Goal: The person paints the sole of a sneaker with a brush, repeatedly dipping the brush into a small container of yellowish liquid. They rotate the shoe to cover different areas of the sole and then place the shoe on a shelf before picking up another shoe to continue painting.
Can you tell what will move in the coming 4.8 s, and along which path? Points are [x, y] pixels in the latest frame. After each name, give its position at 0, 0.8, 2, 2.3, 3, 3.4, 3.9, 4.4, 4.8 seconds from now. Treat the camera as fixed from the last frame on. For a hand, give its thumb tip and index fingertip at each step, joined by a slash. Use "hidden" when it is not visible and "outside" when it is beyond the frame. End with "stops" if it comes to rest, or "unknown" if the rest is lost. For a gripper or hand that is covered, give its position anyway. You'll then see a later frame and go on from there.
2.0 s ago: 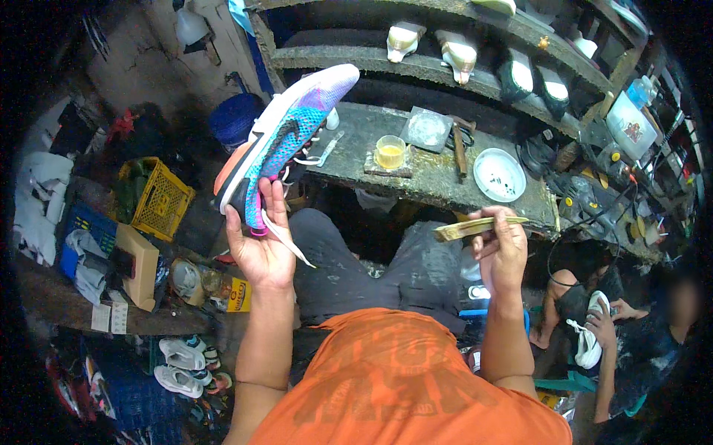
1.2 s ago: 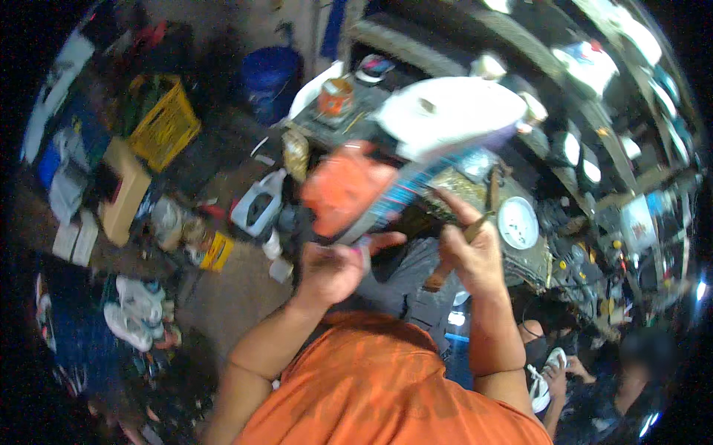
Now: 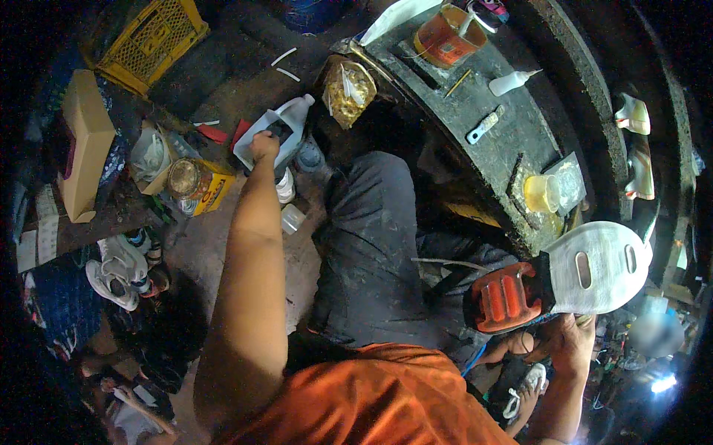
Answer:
purple and blue sneaker with white and orange sole: [557, 278] [581, 311] [609, 309] [611, 329] hidden [645, 92] [609, 40] [588, 32] [587, 32]
flat brush with yellow-green handle: [579, 322] [547, 352] [567, 356] [569, 354] [537, 339] [530, 336] [527, 339] [526, 336] [542, 341]
dark gray block: [277, 132] [362, 164] hidden hidden hidden hidden hidden hidden hidden
left hand: [276, 134]/[268, 132] [325, 215]/[317, 156] [522, 297]/[536, 221] [533, 343]/[551, 288] unknown
right hand: [569, 309]/[569, 288] [572, 326]/[566, 332] [607, 325]/[594, 338] [602, 328]/[587, 329] [565, 317]/[547, 296] [561, 316]/[541, 297] [558, 321]/[537, 302] [556, 316]/[534, 299] [574, 328]/[564, 312]

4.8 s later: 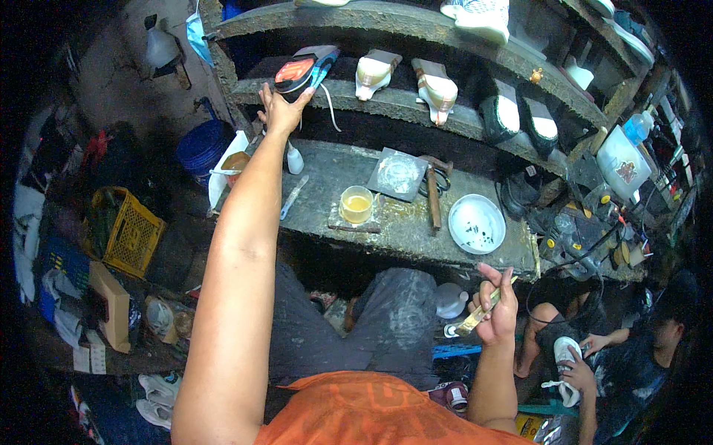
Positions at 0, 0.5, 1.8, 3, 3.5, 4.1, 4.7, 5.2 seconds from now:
purple and blue sneaker with white and orange sole: [277, 121] [277, 121] [277, 121] [277, 121] [277, 121] [277, 121] [276, 122] [302, 125]
flat brush with yellow-green handle: [480, 310] [510, 289] [352, 238] [430, 279] [448, 262] [446, 265] [452, 272] [461, 282]
dark gray block: hidden hidden [243, 283] [207, 154] hidden hidden hidden hidden
left hand: [314, 91]/[278, 81] [311, 92]/[282, 89] [244, 294]/[236, 291] [195, 163]/[182, 152] [260, 73]/[255, 70] [282, 75]/[262, 73] [271, 141]/[265, 126] [288, 132]/[278, 130]
right hand: [513, 270]/[480, 267] [547, 268]/[522, 254] [356, 241]/[363, 226] [442, 285]/[438, 266] [462, 267]/[458, 255] [457, 268]/[453, 257] [465, 276]/[461, 264] [475, 287]/[470, 274]

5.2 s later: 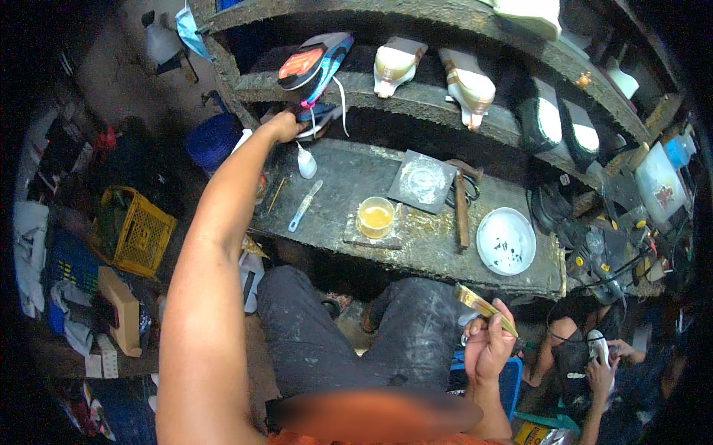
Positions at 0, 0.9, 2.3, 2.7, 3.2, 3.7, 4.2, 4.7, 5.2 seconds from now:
purple and blue sneaker with white and orange sole: [316, 120] [327, 210] [269, 363] [274, 366] [287, 365] [307, 350] [328, 383] [325, 400] [325, 399]
flat brush with yellow-green handle: [486, 309] [524, 323] [418, 203] [393, 195] [404, 194] [405, 224] [404, 383] [409, 410] [417, 415]
left hand: [300, 129]/[290, 126] [284, 251]/[262, 227] [255, 377]/[247, 315] [273, 388]/[260, 321] [299, 397]/[273, 320] [338, 378]/[283, 322] [355, 407]/[307, 372] [351, 421]/[309, 402] [352, 420]/[312, 400]
right hand: [500, 316]/[496, 301] [532, 332]/[532, 308] [413, 208]/[415, 191] [388, 203]/[395, 193] [408, 189]/[408, 189] [418, 220]/[408, 219] [417, 389]/[416, 353] [406, 416]/[417, 388] [413, 423]/[424, 399]

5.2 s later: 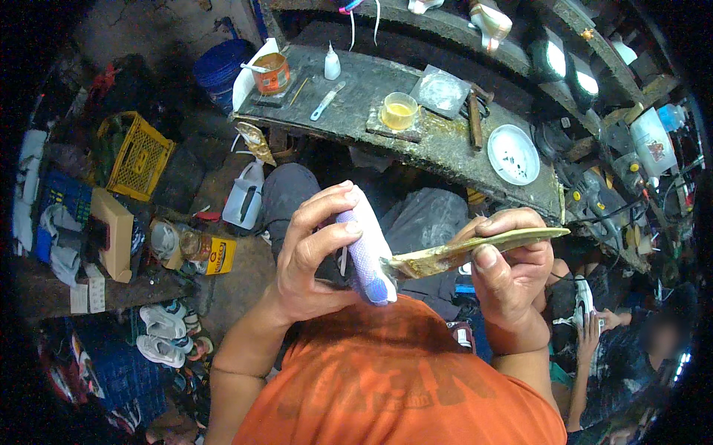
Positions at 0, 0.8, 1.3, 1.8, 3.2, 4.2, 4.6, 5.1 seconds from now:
purple and blue sneaker with white and orange sole: [364, 247] [362, 249] [363, 256] [365, 261] [360, 285] [364, 282] [367, 277] [371, 257]
flat brush with yellow-green handle: [474, 248] [489, 267] [495, 279] [507, 282] [501, 287] [506, 256] [503, 253] [499, 253]
left hand: [382, 291]/[360, 228] [376, 288]/[366, 220] [368, 291]/[373, 221] [364, 299]/[375, 224] [354, 322]/[383, 240] [362, 335]/[398, 243] [370, 327]/[395, 228] [374, 319]/[381, 193]
right hand: [471, 256]/[478, 228] [477, 274]/[492, 249] [470, 301]/[486, 271] [481, 303]/[491, 276] [480, 311]/[487, 282] [478, 273]/[491, 252] [476, 268]/[493, 243] [469, 264]/[492, 245]

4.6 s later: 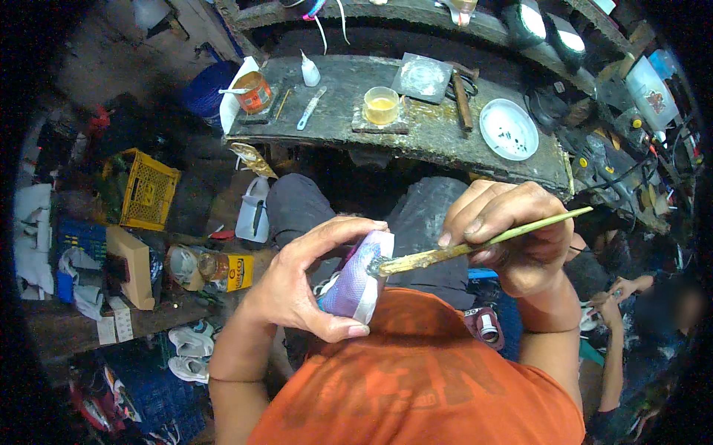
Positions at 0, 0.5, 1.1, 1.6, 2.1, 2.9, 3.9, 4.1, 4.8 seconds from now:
purple and blue sneaker with white and orange sole: [353, 280] [352, 260] [339, 248] [316, 265] [320, 292] [317, 291] [315, 271] [319, 274] [348, 205]
flat brush with yellow-green handle: [481, 243] [472, 245] [463, 274] [469, 206] [464, 200] [483, 213] [502, 202] [490, 208] [488, 178]
left hand: [362, 329]/[377, 228] [363, 322]/[356, 195] [340, 305]/[335, 177] [280, 197]/[329, 194] [302, 216]/[353, 223] [291, 218]/[333, 233] [287, 200]/[335, 213] [288, 202]/[337, 212] [315, 237]/[320, 143]
right hand: [455, 262]/[464, 235] [442, 260]/[460, 237] [449, 288]/[465, 265] [446, 215]/[456, 197] [427, 226]/[428, 199] [442, 236]/[447, 214] [464, 224]/[467, 202] [459, 219]/[456, 199] [491, 183]/[504, 146]

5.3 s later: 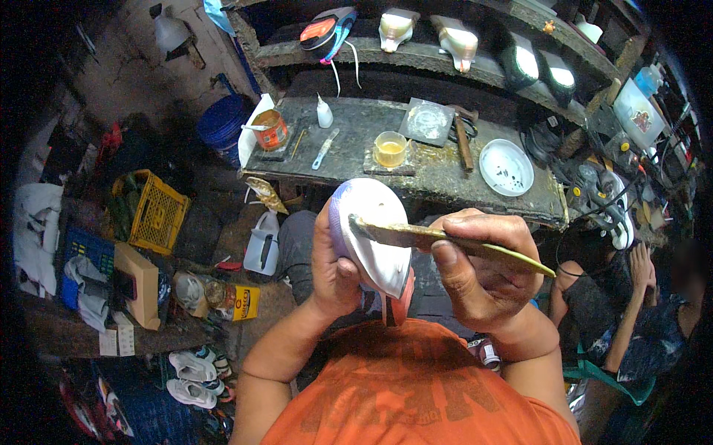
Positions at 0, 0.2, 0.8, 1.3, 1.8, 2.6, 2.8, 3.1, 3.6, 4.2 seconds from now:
purple and blue sneaker with white and orange sole: [371, 241] [371, 242] [362, 243] [360, 244] [366, 263] [335, 263] [338, 263] [347, 268] [351, 266] [318, 259]
flat brush with yellow-green handle: [452, 243] [451, 244] [454, 273] [460, 268] [466, 217] [476, 213] [462, 230] [466, 214] [461, 235] [428, 123]
left hand: [344, 271]/[337, 190] [342, 268]/[337, 192] [317, 245]/[334, 192] [309, 259]/[333, 196] [308, 266]/[356, 208] [286, 206]/[360, 206] [294, 210]/[355, 207] [291, 210]/[358, 207] [297, 212]/[356, 204] [275, 230]/[306, 215]
right hand: [428, 251]/[446, 219] [422, 254]/[443, 223] [436, 282]/[450, 256] [446, 263]/[461, 228] [443, 233]/[456, 198] [463, 223]/[468, 195] [438, 238]/[441, 215] [438, 223]/[440, 204] [434, 243]/[437, 223] [421, 128]/[419, 121]

